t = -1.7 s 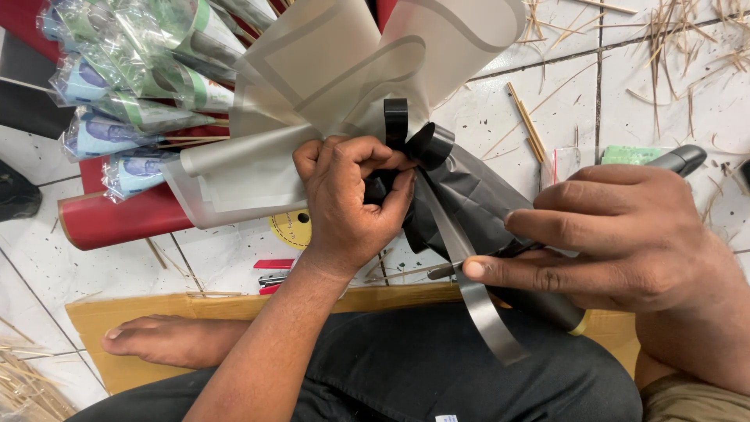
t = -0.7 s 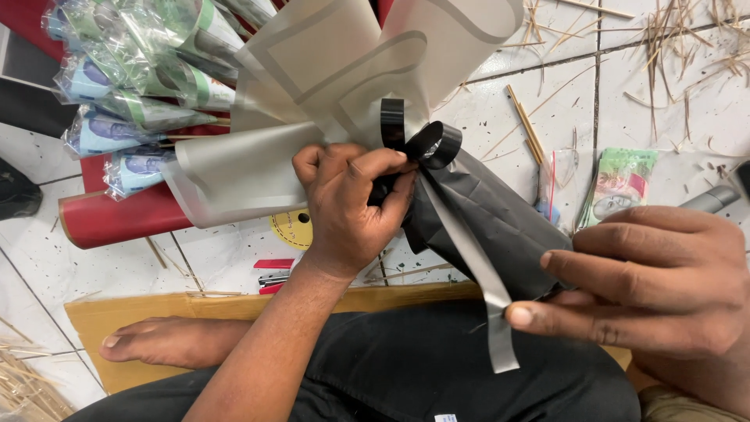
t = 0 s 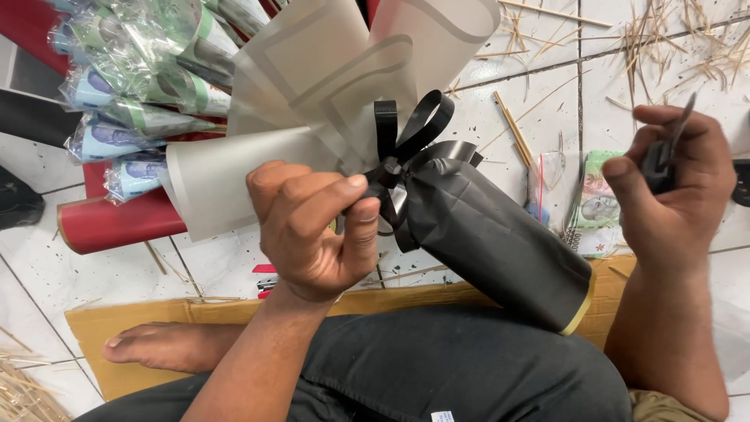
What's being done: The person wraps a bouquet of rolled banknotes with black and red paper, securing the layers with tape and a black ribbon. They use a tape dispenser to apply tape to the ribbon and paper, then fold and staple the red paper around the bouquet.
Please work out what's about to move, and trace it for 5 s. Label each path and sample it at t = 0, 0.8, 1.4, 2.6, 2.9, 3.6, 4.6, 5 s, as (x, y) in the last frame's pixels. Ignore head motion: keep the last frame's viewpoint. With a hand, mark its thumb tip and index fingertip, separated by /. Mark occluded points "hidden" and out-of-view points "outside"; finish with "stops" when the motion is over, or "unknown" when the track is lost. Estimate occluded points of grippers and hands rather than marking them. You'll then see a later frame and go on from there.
banknote bouquet wrapped in red and black paper: (307, 100) (307, 100) (307, 100) (245, 62) (207, 75) hidden hidden hidden
black utility knife: (664, 155) (590, 133) (593, 151) stops
left hand: (365, 202)/(356, 188) outside outside outside outside outside unknown
right hand: (609, 155)/(644, 120) (536, 234)/(594, 160) outside (392, 234)/(442, 157) (393, 255)/(432, 178) outside unknown

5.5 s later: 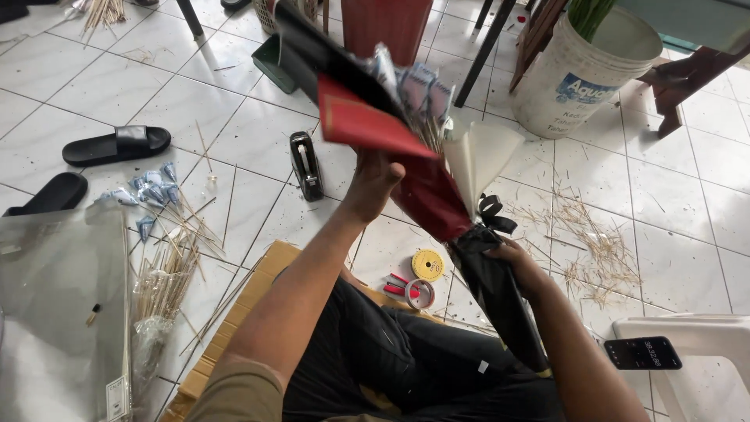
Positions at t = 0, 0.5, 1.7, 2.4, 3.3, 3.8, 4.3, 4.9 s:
banknote bouquet wrapped in red and black paper: (422, 152) (470, 150) (455, 185) stops
black tape dispenser: (306, 165) (306, 165) (306, 165) (303, 159) (312, 185) stops
left hand: (402, 169)/(389, 121) (465, 157)/(459, 125) (424, 227)/(427, 186) (376, 169)/(368, 184) (416, 204)/(415, 189) (442, 231)/(452, 204) (433, 223)/(443, 192) (434, 224)/(440, 191)
right hand: (481, 253)/(474, 241) (524, 231)/(509, 235) (544, 252)/(532, 260) (298, 186)/(319, 170) (319, 218)/(319, 225) (447, 236)/(450, 239) (454, 171)/(457, 176) (441, 180)/(454, 182)

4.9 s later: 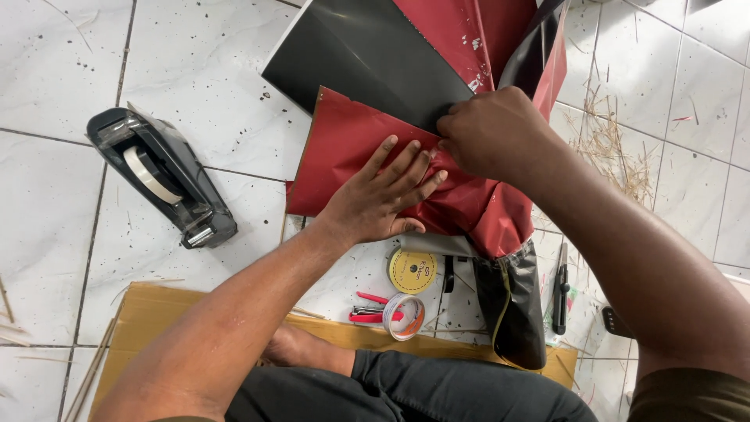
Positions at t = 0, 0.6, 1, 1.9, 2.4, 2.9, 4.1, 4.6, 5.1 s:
left hand: (430, 232)/(445, 174) (425, 234)/(440, 169) (432, 236)/(448, 170) outside outside (271, 137)/(266, 109) (518, 155)/(509, 103) (502, 155)/(493, 102) (516, 133)/(512, 73)
right hand: (444, 141)/(467, 143) (449, 127)/(486, 120) (482, 114)/(507, 108) (176, 228)/(188, 221) (224, 262)/(231, 273) (341, 281)/(343, 285) (514, 75)/(526, 88) unknown

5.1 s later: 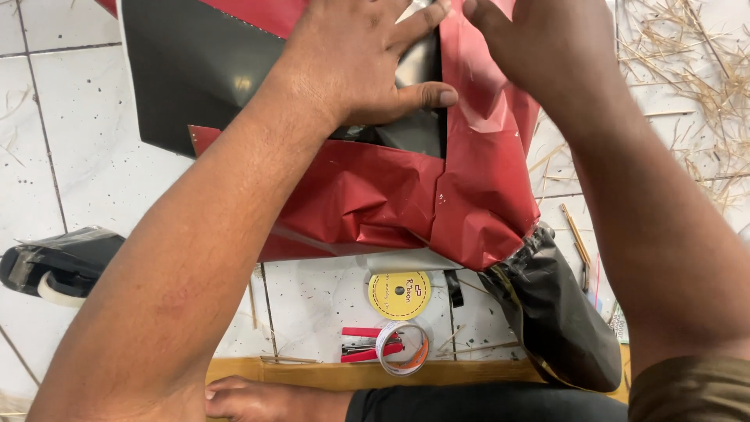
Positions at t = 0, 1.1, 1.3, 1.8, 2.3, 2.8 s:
left hand: (458, 95)/(438, 2) (471, 91)/outside (473, 98)/outside outside (6, 339)/(10, 314) (151, 329)/(151, 324)

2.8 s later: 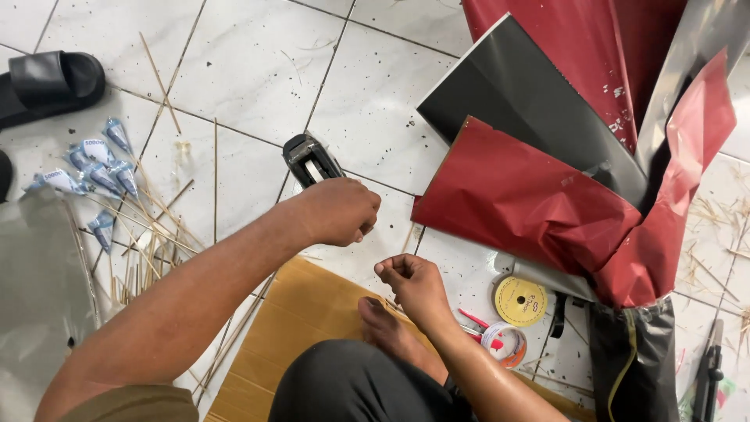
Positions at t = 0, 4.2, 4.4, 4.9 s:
left hand: (359, 238)/(358, 235) (566, 147)/(569, 90) (337, 145)/(306, 102) (270, 142)/(258, 119)

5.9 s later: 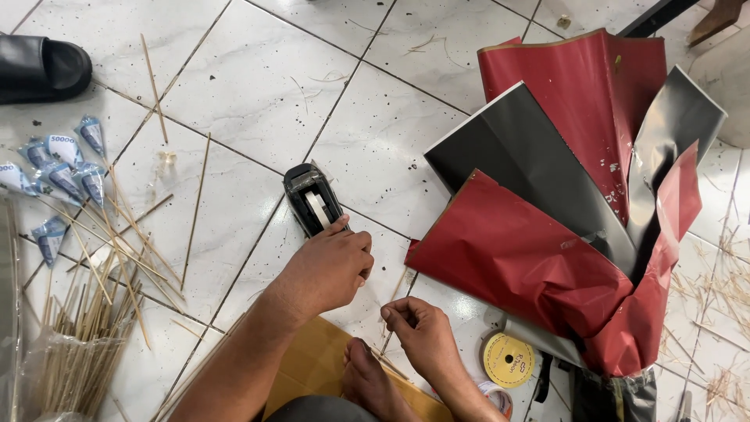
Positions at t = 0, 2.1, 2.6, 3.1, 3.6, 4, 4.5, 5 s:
banknote bouquet wrapped in red and black paper: (598, 246) (598, 246) (598, 246) (598, 246) (598, 246) (598, 246) (601, 256) (719, 271)
left hand: (360, 274)/(357, 281) (527, 149)/(533, 143) (576, 190)/(577, 162) (573, 196)/(577, 159) (596, 199)/(598, 153) outside outside outside

